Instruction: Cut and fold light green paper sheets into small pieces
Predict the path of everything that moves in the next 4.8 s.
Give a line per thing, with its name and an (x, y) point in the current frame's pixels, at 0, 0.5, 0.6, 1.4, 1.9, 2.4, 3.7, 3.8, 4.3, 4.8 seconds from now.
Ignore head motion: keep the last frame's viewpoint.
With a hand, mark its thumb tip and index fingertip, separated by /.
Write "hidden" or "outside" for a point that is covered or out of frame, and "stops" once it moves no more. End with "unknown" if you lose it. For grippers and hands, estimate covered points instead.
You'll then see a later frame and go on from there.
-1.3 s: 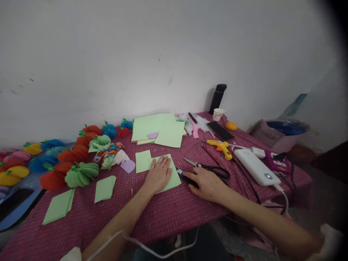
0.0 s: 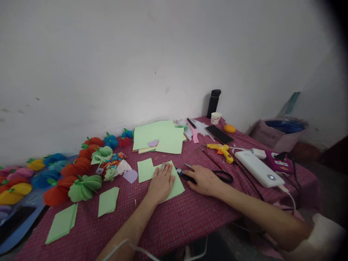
blue and black utility knife: (186, 177) (185, 175) (185, 174) (183, 171) (182, 171) (191, 168) (202, 163) stops
right hand: (189, 182)/(183, 172) (186, 179)/(181, 170) (186, 178)/(181, 170) (184, 175)/(179, 167) (184, 174)/(179, 166) (193, 174)/(189, 165) (173, 167)/(170, 164) (173, 167)/(171, 164) (172, 165)/(171, 163) (172, 162)/(171, 162)

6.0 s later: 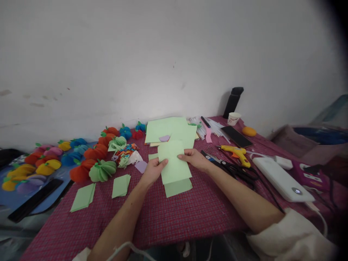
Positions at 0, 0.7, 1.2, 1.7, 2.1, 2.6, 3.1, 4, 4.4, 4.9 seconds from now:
light green paper sheet: (174, 162) (177, 168) (175, 160) (177, 167) (175, 166) (175, 167) (174, 174) (172, 177) (174, 180) (178, 168)
left hand: (169, 160)/(171, 162) (172, 165)/(174, 168) (169, 163)/(172, 160) (167, 164)/(170, 162) (165, 163)/(168, 161) (163, 165)/(168, 164) (162, 158)/(169, 161) (171, 167)/(170, 173) (172, 168)/(170, 175) (163, 159)/(163, 167)
right hand: (179, 157)/(177, 159) (186, 146)/(184, 148) (180, 159)/(176, 160) (182, 159)/(179, 158) (183, 160)/(179, 158) (184, 160)/(180, 160) (185, 163)/(180, 166) (180, 158)/(177, 160) (175, 168)/(178, 172) (181, 161)/(180, 162)

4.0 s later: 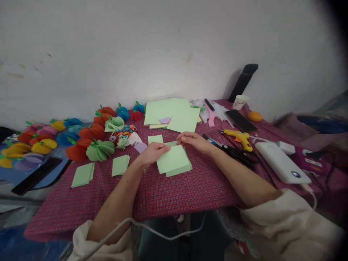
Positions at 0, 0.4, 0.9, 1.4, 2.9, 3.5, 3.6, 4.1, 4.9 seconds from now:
light green paper sheet: (172, 159) (173, 161) (178, 150) (172, 141) (172, 139) (172, 143) (173, 144) (174, 147) (176, 146)
left hand: (171, 148)/(170, 155) (172, 150)/(170, 157) (163, 140)/(163, 149) (167, 142)/(166, 146) (166, 147)/(169, 138) (166, 141)/(167, 142) (167, 142)/(168, 144) (168, 144)/(169, 148) (163, 140)/(168, 143)
right hand: (181, 140)/(178, 142) (176, 150)/(178, 153) (182, 143)/(181, 144) (180, 138)/(178, 142) (183, 141)/(185, 144) (182, 136)/(180, 136) (181, 137)/(180, 139) (183, 134)/(182, 138) (185, 134)/(184, 138)

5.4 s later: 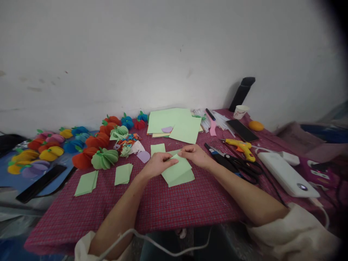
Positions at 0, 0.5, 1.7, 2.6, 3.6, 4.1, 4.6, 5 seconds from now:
light green paper sheet: (176, 168) (172, 159) (174, 156) (169, 151) (173, 155) stops
left hand: (177, 161)/(172, 166) (170, 151)/(167, 158) (169, 150)/(166, 158) (163, 147)/(161, 156) (167, 150)/(166, 157) (167, 150)/(164, 159) stops
right hand: (180, 154)/(183, 159) (178, 154)/(183, 161) (176, 158)/(180, 162) (172, 166)/(171, 167) (175, 156)/(173, 159) (178, 151)/(181, 158) (182, 147)/(182, 152) (185, 143)/(183, 147)

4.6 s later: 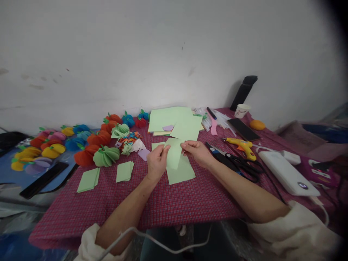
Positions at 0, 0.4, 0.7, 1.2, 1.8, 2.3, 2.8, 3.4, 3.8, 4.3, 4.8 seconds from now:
blue and black utility knife: (221, 157) (221, 157) (221, 157) (221, 157) (221, 157) (221, 157) (219, 157) (212, 164) (204, 194) (204, 194) (200, 191)
light green paper sheet: (174, 153) (175, 154) (176, 154) (173, 150) (167, 155) (165, 168) (168, 166) (169, 167) (171, 169) stops
left hand: (169, 148)/(165, 157) (170, 148)/(165, 158) (172, 149)/(166, 158) (169, 147)/(165, 155) (164, 152)/(161, 160) (162, 163)/(161, 161) (163, 162)/(160, 156) (162, 163)/(159, 156) (164, 164)/(173, 156) (163, 166)/(172, 158) (171, 165)/(174, 161)
right hand: (183, 145)/(183, 150) (186, 141)/(184, 145) (185, 141)/(185, 147) (178, 153)/(180, 157) (174, 169)/(178, 171) (198, 170)/(195, 167) (220, 164)/(222, 156) (217, 171)/(209, 158) (213, 202)/(198, 185) (213, 202)/(199, 186) (207, 198)/(194, 184)

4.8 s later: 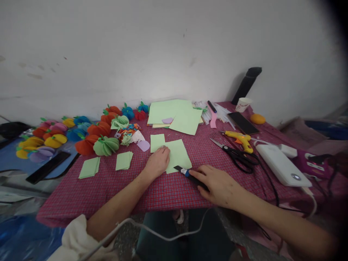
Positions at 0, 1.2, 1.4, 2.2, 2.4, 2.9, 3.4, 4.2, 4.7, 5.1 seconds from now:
blue and black utility knife: (195, 179) (190, 173) (191, 172) (188, 167) (186, 166) (185, 163) (184, 161) (182, 157) (182, 156) (194, 150)
right hand: (201, 185)/(190, 173) (194, 178)/(184, 167) (196, 178)/(186, 166) (192, 172)/(183, 162) (189, 171)/(181, 160) (188, 168)/(181, 159) (188, 167)/(182, 157) (186, 163)/(180, 154) (185, 162)/(181, 153) (198, 157)/(194, 147)

